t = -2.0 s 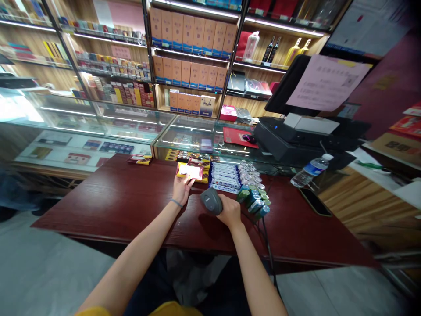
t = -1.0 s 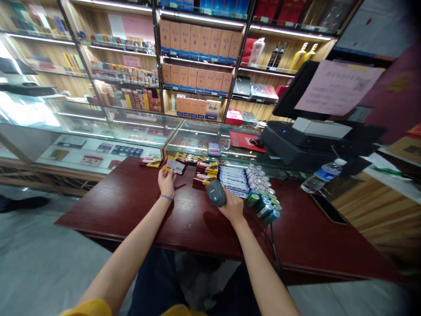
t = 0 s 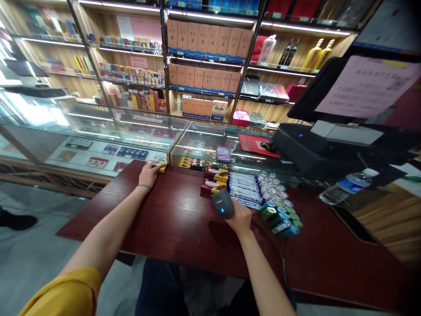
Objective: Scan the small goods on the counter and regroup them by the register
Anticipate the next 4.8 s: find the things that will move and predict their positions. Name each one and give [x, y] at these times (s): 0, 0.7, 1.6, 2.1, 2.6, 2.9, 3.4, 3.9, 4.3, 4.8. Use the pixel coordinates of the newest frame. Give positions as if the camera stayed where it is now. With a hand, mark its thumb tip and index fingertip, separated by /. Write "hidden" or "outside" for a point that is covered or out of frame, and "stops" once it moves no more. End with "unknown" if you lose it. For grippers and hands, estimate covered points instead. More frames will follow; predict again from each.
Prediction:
gray handheld barcode scanner: [222, 204] [237, 202] [244, 213] [241, 214] [237, 217] [237, 215] [241, 214] [242, 213] [242, 212] [246, 212]
maroon and yellow snack packet: [210, 189] [210, 189] [219, 189] [208, 181] [209, 183] [208, 183] [165, 167] [161, 165] [159, 164] [157, 164]
left hand: [159, 170]/[163, 167] [204, 187]/[206, 179] [216, 194]/[220, 189] [208, 186]/[202, 181] [208, 186]/[203, 183] [208, 186]/[202, 182] [164, 170]/[163, 165] unknown
right hand: [228, 207]/[227, 198] [237, 207]/[241, 197] [245, 217]/[249, 207] [243, 219]/[246, 208] [241, 221]/[241, 211] [242, 221]/[243, 209] [243, 218]/[246, 208] [244, 216]/[247, 206] [246, 215]/[248, 205] [247, 215]/[251, 206]

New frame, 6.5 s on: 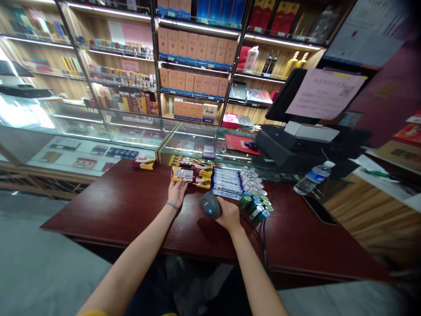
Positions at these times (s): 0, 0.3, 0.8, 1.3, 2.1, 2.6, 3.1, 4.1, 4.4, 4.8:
gray handheld barcode scanner: [210, 205] [209, 208] [212, 207] [219, 203] [221, 202] [223, 200] [226, 200] [226, 200] [224, 201] [213, 204]
maroon and yellow snack packet: [183, 175] [184, 175] [182, 175] [143, 165] [142, 171] stops
maroon and yellow snack packet: hidden hidden hidden hidden hidden [202, 166] [205, 167] [198, 163] [189, 172] [187, 174]
left hand: [182, 179]/[179, 176] [183, 179]/[179, 176] [181, 179]/[179, 177] [143, 170]/[145, 166] [141, 178]/[147, 174] [142, 177]/[146, 172] [192, 174]/[199, 169] [195, 167]/[195, 164] [186, 175]/[183, 174] [185, 178]/[182, 177]
right hand: [215, 209]/[216, 198] [215, 211]/[213, 203] [217, 209]/[216, 200] [222, 207]/[223, 196] [223, 205]/[226, 195] [224, 203]/[228, 194] [226, 203]/[230, 195] [226, 203]/[230, 194] [224, 203]/[229, 195] [216, 207]/[219, 196]

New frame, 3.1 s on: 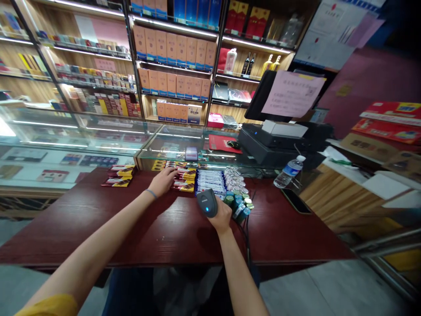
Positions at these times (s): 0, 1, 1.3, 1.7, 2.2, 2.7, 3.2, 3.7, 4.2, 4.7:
gray handheld barcode scanner: [207, 203] [208, 203] [205, 204] [195, 208] [194, 209] [202, 206] [203, 204] [204, 204] [205, 203] [208, 202]
maroon and yellow snack packet: [185, 170] [176, 167] [168, 177] [167, 180] [167, 179] [150, 170] [116, 180] stops
left hand: [173, 179]/[180, 172] [175, 171]/[175, 168] [166, 181]/[163, 180] [166, 184]/[163, 183] [165, 184]/[162, 183] [148, 174]/[146, 172] [115, 186]/[121, 180] [118, 188]/[125, 183] [123, 187]/[128, 178] [182, 179]/[189, 173]
right hand: [208, 206]/[212, 197] [208, 205]/[212, 196] [206, 206]/[211, 197] [199, 211]/[201, 199] [199, 212]/[200, 201] [205, 209]/[206, 198] [206, 207]/[208, 198] [206, 207]/[209, 198] [206, 205]/[210, 197] [208, 205]/[213, 196]

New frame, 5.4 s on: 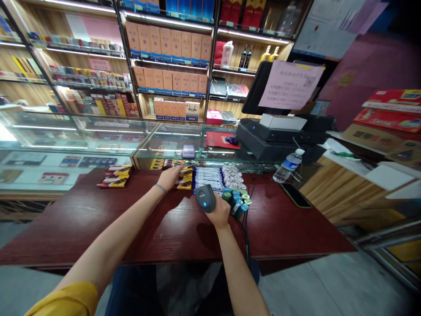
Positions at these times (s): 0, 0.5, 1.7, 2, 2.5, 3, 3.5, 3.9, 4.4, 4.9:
gray handheld barcode scanner: [205, 198] [202, 200] [195, 204] [196, 204] [197, 202] [198, 202] [200, 201] [204, 200] stops
maroon and yellow snack packet: [184, 170] [161, 177] [156, 177] [131, 172] [107, 180] stops
maroon and yellow snack packet: hidden hidden hidden hidden hidden hidden [179, 183] [179, 183] [182, 183] [173, 177]
left hand: [182, 175]/[185, 168] [161, 181]/[158, 179] [157, 181]/[154, 180] [133, 176]/[134, 176] [112, 184]/[119, 180] [114, 187]/[120, 181] [113, 187]/[119, 180] [153, 185]/[160, 178] [182, 192]/[189, 184] [171, 182]/[171, 177]
right hand: [206, 202]/[210, 192] [203, 203]/[207, 194] [199, 208]/[200, 197] [201, 207]/[201, 197] [200, 205]/[202, 195] [200, 204]/[201, 195] [202, 203]/[204, 194] [204, 203]/[208, 194] stops

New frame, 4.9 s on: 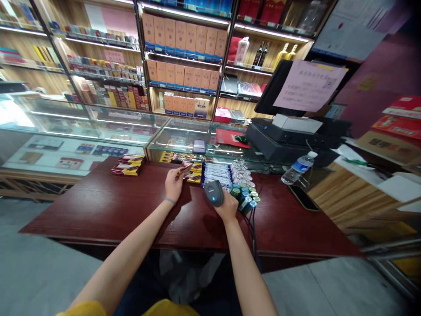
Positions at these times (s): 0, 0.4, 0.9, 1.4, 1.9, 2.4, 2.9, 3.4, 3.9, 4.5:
gray handheld barcode scanner: [214, 193] [211, 194] [203, 199] [204, 198] [208, 195] [210, 195] [211, 194] stops
maroon and yellow snack packet: [185, 169] [179, 171] [178, 171] [177, 170] [177, 172] [136, 154] [127, 163] stops
left hand: [183, 174]/[184, 170] [174, 175]/[171, 174] [174, 175]/[170, 174] [174, 175]/[170, 174] [172, 173]/[172, 173] [134, 159]/[134, 156] [124, 172]/[131, 167] [128, 174]/[134, 169] [161, 172]/[166, 166] [194, 172]/[199, 166]
right hand: [214, 197]/[219, 188] [213, 197]/[216, 189] [206, 203]/[208, 192] [206, 202]/[209, 191] [212, 199]/[214, 190] [213, 198]/[216, 190] stops

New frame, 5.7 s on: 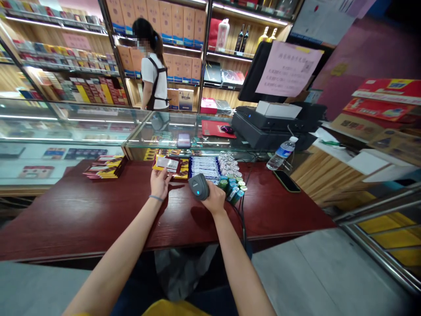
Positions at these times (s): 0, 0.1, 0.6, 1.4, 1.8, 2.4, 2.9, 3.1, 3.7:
maroon and yellow snack packet: [167, 164] [165, 166] [167, 166] [167, 167] [151, 163] [99, 164] [109, 161] [111, 159] [113, 157]
left hand: [167, 169]/[162, 167] [167, 171]/[162, 168] [167, 171]/[163, 169] [164, 170]/[162, 171] [147, 164]/[146, 161] [96, 173]/[102, 167] [107, 164]/[111, 160] [112, 164]/[114, 160] [117, 159]/[121, 155]
right hand: [201, 191]/[204, 182] [200, 191]/[204, 182] [193, 197]/[198, 185] [198, 193]/[200, 184] [200, 193]/[201, 183] stops

